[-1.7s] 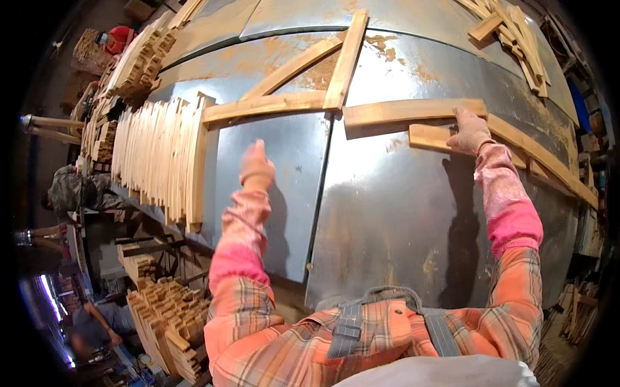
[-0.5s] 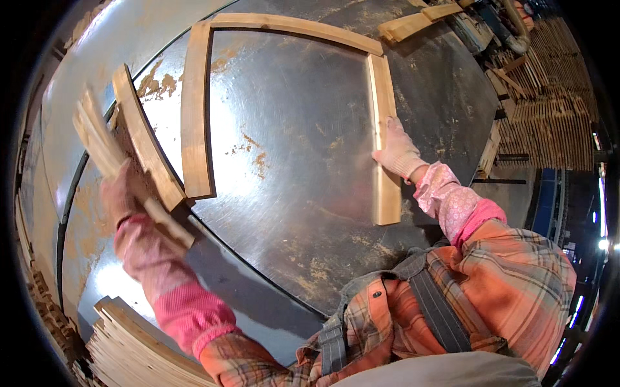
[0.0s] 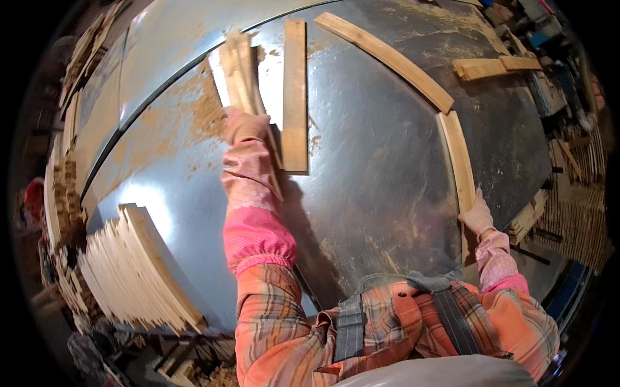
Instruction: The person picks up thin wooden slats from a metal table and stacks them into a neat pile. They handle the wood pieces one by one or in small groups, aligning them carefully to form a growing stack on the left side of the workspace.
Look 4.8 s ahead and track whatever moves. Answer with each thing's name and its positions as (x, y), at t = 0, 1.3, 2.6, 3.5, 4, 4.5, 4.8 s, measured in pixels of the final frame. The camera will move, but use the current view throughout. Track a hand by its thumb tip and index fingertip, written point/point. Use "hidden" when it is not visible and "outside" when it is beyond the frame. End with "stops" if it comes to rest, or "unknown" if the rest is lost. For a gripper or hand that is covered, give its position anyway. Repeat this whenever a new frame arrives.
pale wooden slat: (252, 111) (286, 324) hidden hidden hidden hidden hidden
pale wooden slat: (240, 102) (370, 286) (379, 214) (340, 242) (286, 249) (261, 266) (225, 259)
pale wooden slat: (223, 89) (380, 267) (392, 189) (316, 194) (316, 194) (271, 236) (233, 245)
pale wooden slat: (295, 97) (295, 97) (406, 194) (381, 182) (345, 188) (270, 248) (234, 249)
left hand: (265, 120)/(225, 112) (292, 325)/(296, 316) (201, 372)/(195, 368) (341, 235)/(338, 228) (298, 246)/(292, 242) (295, 245)/(254, 241) (250, 249)/(221, 244)
right hand: (463, 214)/(476, 191) (368, 306)/(359, 284) (363, 239)/(396, 215) (361, 266)/(362, 242) (351, 210)/(356, 175) (297, 270)/(289, 248) (287, 270)/(282, 257)

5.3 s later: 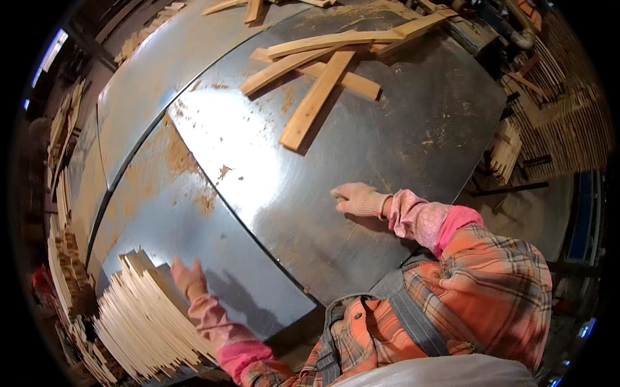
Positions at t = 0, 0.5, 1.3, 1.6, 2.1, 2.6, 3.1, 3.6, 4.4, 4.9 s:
tan wooden slat: (320, 73) (320, 73) (320, 73) (320, 73) (320, 73) (320, 73) (320, 73) (320, 73) (310, 223) (317, 237)
tan wooden slat: (318, 99) (318, 99) (362, 80) (371, 125) (307, 225) (331, 242) (310, 262) (284, 272) (284, 280) (205, 327)
tan wooden slat: (286, 68) (286, 68) (286, 68) (286, 68) (286, 68) (286, 68) (301, 249) (285, 263) (286, 269) (209, 325)
pair of wooden slats: (334, 41) (334, 41) (334, 41) (334, 41) (334, 41) (276, 188) (302, 236) (289, 260) (289, 263) (215, 321)
left hand: (193, 261)/(174, 257) (325, 26)/(310, 26) (381, 83)/(359, 84) (392, 133)/(362, 125) (344, 223)/(312, 207) (341, 253)/(349, 251) (292, 262)/(293, 254) (285, 258)/(279, 265) (290, 261)/(265, 271) (216, 324)/(209, 331)
right hand: (341, 205)/(335, 193) (401, 52)/(398, 63) (379, 75)/(372, 85) (390, 116)/(381, 127) (364, 164)/(332, 132) (348, 161)/(331, 153) (342, 232)/(334, 223) (313, 282)/(311, 276) (334, 252)/(310, 223) (334, 252)/(330, 251)

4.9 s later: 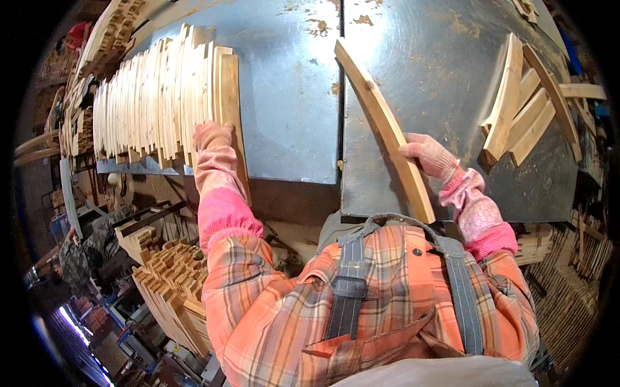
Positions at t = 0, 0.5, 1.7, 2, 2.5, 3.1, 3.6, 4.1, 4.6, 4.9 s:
tan wooden slat: (389, 131) (273, 108) (256, 106) (256, 106) (256, 106) (256, 106) hidden hidden hidden hidden
tan wooden slat: (215, 121) (226, 109) hidden hidden hidden hidden hidden hidden hidden hidden
tan wooden slat: (222, 121) (233, 109) hidden hidden hidden hidden hidden hidden hidden hidden
pair of wooden slats: (231, 121) (241, 108) hidden hidden hidden hidden hidden hidden hidden hidden
tan wooden slat: (506, 99) (506, 99) (529, 112) (527, 119) (464, 91) (419, 95) (277, 101) (313, 75) hidden hidden
pale wooden slat: hidden hidden (528, 114) (528, 114) (514, 121) (425, 98) (285, 104) (321, 80) hidden hidden
long wooden slat: hidden hidden (531, 130) (522, 147) stops
left hand: (228, 125)/(214, 127) (283, 108)/(272, 110) (510, 128)/(501, 125) (497, 133)/(491, 130) (430, 120)/(412, 102) (419, 121)/(392, 111) (260, 139)/(245, 134) (441, 54)/(430, 35) (528, 54)/(521, 39) (516, 63)/(521, 53)
right hand: (402, 150)/(394, 147) (300, 140)/(302, 138) (501, 145)/(510, 142) (511, 158)/(525, 156) (489, 138)/(510, 132) (413, 143)/(414, 127) (368, 130)/(374, 111) (534, 144)/(537, 145) (548, 76)/(551, 78) (534, 64)/(548, 74)

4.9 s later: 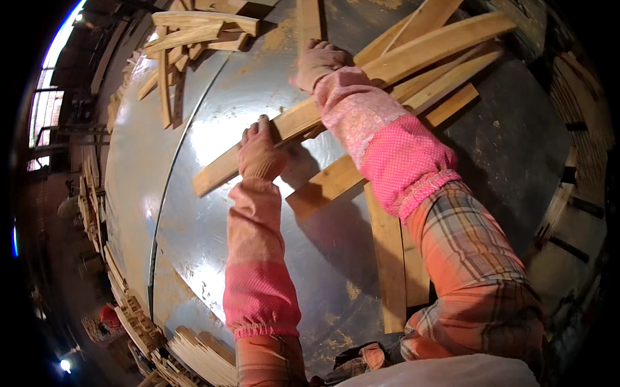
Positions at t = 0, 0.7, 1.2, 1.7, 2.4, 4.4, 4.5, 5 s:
small bundle of wooden slats: (441, 82) (441, 82) (441, 82) (457, 112) (434, 104) (543, 177) (530, 161) (313, 302)
tan wooden slat: (271, 135) (273, 300) (280, 306) (290, 278) (280, 279) (257, 328) (256, 345) (252, 340)
tan wooden slat: (310, 29) (291, 170) (289, 314) (297, 280) (288, 279) (260, 326) (258, 342) (256, 337)
left hand: (280, 148)/(265, 121) (275, 307)/(279, 290) (293, 313)/(284, 301) (316, 288)/(284, 283) (296, 288)/(279, 274) (274, 335)/(267, 335) (273, 345)/(267, 345) (274, 347)/(263, 346)
right hand: (296, 75)/(319, 41) (298, 213)/(305, 192) (342, 353)/(337, 326) (425, 115)/(457, 111) (412, 101)/(425, 106) (522, 228)/(541, 211) (527, 220)/(546, 206) (349, 320)/(354, 297)

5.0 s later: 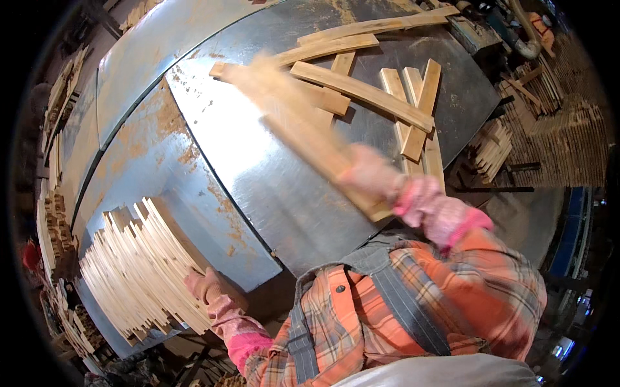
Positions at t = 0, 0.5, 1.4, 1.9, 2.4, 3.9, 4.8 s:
pale wooden slat: (426, 126) (426, 126) (426, 126) (436, 134) (414, 136) hidden hidden
brown wooden slat: (423, 109) (423, 109) (423, 109) (438, 131) (431, 129) hidden hidden
small bundle of wooden slats: (315, 140) (208, 241) (204, 248) (204, 248) (204, 248) hidden hidden
pale wooden slat: (363, 93) (363, 93) (430, 104) (435, 127) (435, 124) hidden hidden
tan wooden slat: (281, 85) (281, 85) (281, 85) (281, 85) (281, 85) (271, 86) (309, 116)
tan wooden slat: (325, 48) (325, 48) (325, 48) (325, 48) (325, 48) (325, 48) (343, 60)
pale wooden slat: hidden hidden hidden hidden (341, 35) (366, 10) hidden
left hand: (209, 269)/(193, 269) (219, 250)/(185, 244) (221, 270)/(191, 270) (216, 241)/(193, 239) (250, 214)/(234, 205) (275, 99)/(243, 117) (313, 155)/(299, 148)
right hand: (342, 176)/(347, 158) (247, 279)/(240, 259) (417, 131)/(429, 127) (430, 177)/(450, 153) (437, 193)/(430, 173) (373, 49)/(374, 52) (344, 112)/(352, 96)

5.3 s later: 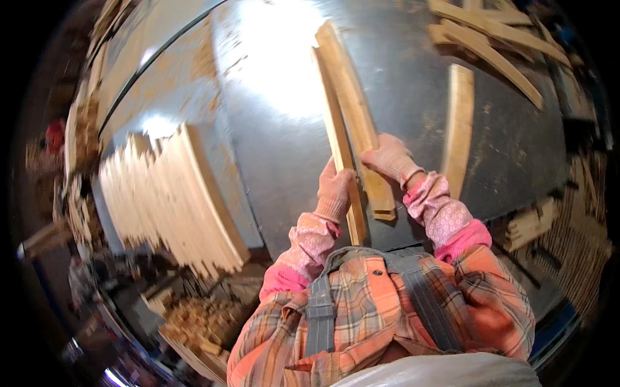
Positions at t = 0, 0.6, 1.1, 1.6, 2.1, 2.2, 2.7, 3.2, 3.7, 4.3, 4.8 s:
long wooden slat: (459, 135) (459, 135) (459, 135) (392, 143) (353, 85) (352, 80) (345, 71) (342, 78) (342, 88) (337, 106) (400, 120)
tan wooden slat: (341, 150) (193, 212) (205, 210) (230, 193) hidden hidden hidden hidden hidden hidden hidden
tan wooden slat: (356, 116) (210, 200) (214, 206) (238, 189) hidden hidden hidden hidden hidden hidden hidden
tan wooden slat: (363, 131) (223, 189) (221, 202) (246, 187) hidden hidden hidden hidden hidden hidden hidden
pale wooden slat: (472, 28) (472, 28) (472, 28) (472, 28) (460, 28) (463, 26) (499, 55) stops
brown wooden slat: hidden hidden hidden outside outside outside outside outside (456, 30) (446, 83) (430, 86)
left hand: (350, 173)/(351, 156) (251, 192)/(238, 195) (236, 196)/(213, 186) (397, 135)/(393, 127) (349, 81)/(343, 84) (347, 83)/(339, 84) (341, 85)/(327, 84) (343, 81)/(331, 81) (343, 74)/(331, 82) (340, 93)/(338, 97) (401, 119)/(398, 115)
right hand: (366, 156)/(374, 149) (252, 211)/(252, 192) (379, 146)/(404, 122) (403, 149)/(399, 132) (436, 8)/(435, 6) (432, 17)/(432, 17) outside outside (463, 74)/(446, 69) (471, 38)/(483, 36) (433, 150)/(458, 128)

